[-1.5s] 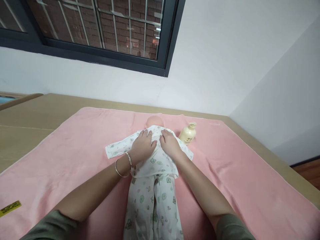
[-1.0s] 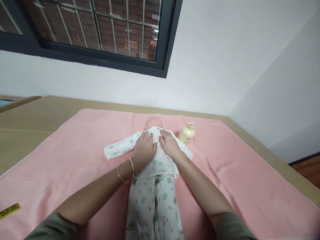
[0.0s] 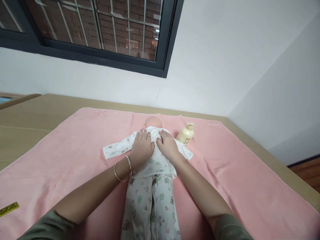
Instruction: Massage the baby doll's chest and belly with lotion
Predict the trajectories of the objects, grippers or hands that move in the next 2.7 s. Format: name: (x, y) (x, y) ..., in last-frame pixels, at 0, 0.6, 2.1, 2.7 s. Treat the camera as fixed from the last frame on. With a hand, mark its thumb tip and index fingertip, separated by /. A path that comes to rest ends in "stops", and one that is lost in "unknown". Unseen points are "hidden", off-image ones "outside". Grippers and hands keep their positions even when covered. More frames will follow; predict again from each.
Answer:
left hand: (152, 142)/(150, 132) (149, 138)/(150, 131) (171, 121)/(178, 123) (174, 118)/(181, 121)
right hand: (158, 138)/(158, 131) (153, 139)/(150, 133) (196, 129)/(191, 121) (187, 130)/(187, 122)

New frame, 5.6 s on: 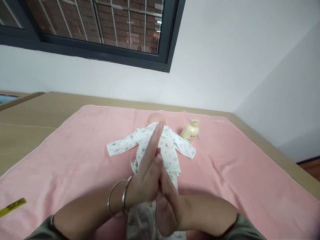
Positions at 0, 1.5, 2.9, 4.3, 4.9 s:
left hand: (159, 154)/(157, 125) (148, 134)/(152, 127) (153, 132)/(152, 126) (153, 134)/(150, 127) (154, 135)/(153, 131)
right hand: (151, 199)/(160, 163) (153, 140)/(150, 131) (157, 136)/(160, 130) (159, 135)/(158, 130) (159, 134)/(160, 126)

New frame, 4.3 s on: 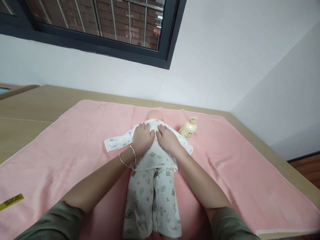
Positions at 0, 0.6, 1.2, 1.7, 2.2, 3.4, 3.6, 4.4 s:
left hand: (152, 130)/(149, 124) (153, 131)/(151, 127) (153, 134)/(152, 133) (153, 132)/(150, 128) (152, 128)/(152, 129) (152, 130)/(153, 130) (154, 135)/(155, 130) (153, 130)/(153, 128)

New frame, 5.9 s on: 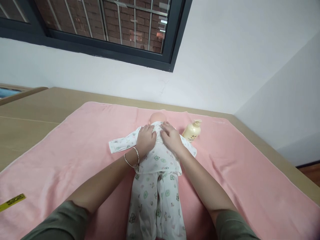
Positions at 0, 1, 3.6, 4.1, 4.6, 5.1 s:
left hand: (154, 131)/(155, 126) (182, 124)/(189, 124) outside/(226, 180) unknown
right hand: (162, 131)/(159, 124) (205, 124)/(199, 112) unknown

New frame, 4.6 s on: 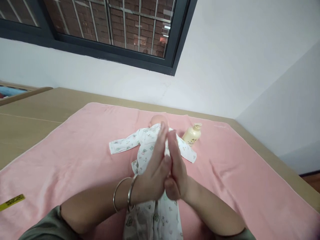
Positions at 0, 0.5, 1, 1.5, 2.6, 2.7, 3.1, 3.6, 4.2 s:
right hand: (158, 178)/(173, 143) (157, 139)/(151, 131) (158, 137)/(155, 130) (158, 139)/(160, 130) (159, 138)/(161, 131) stops

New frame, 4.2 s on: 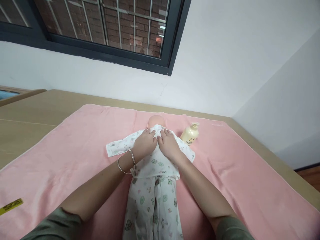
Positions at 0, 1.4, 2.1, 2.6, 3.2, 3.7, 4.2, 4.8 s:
right hand: (158, 136)/(160, 129) (159, 136)/(158, 131) (161, 135)/(158, 134) (157, 143)/(157, 134) (159, 136)/(160, 129) (159, 139)/(160, 133) (160, 136)/(160, 131) (160, 135)/(159, 130)

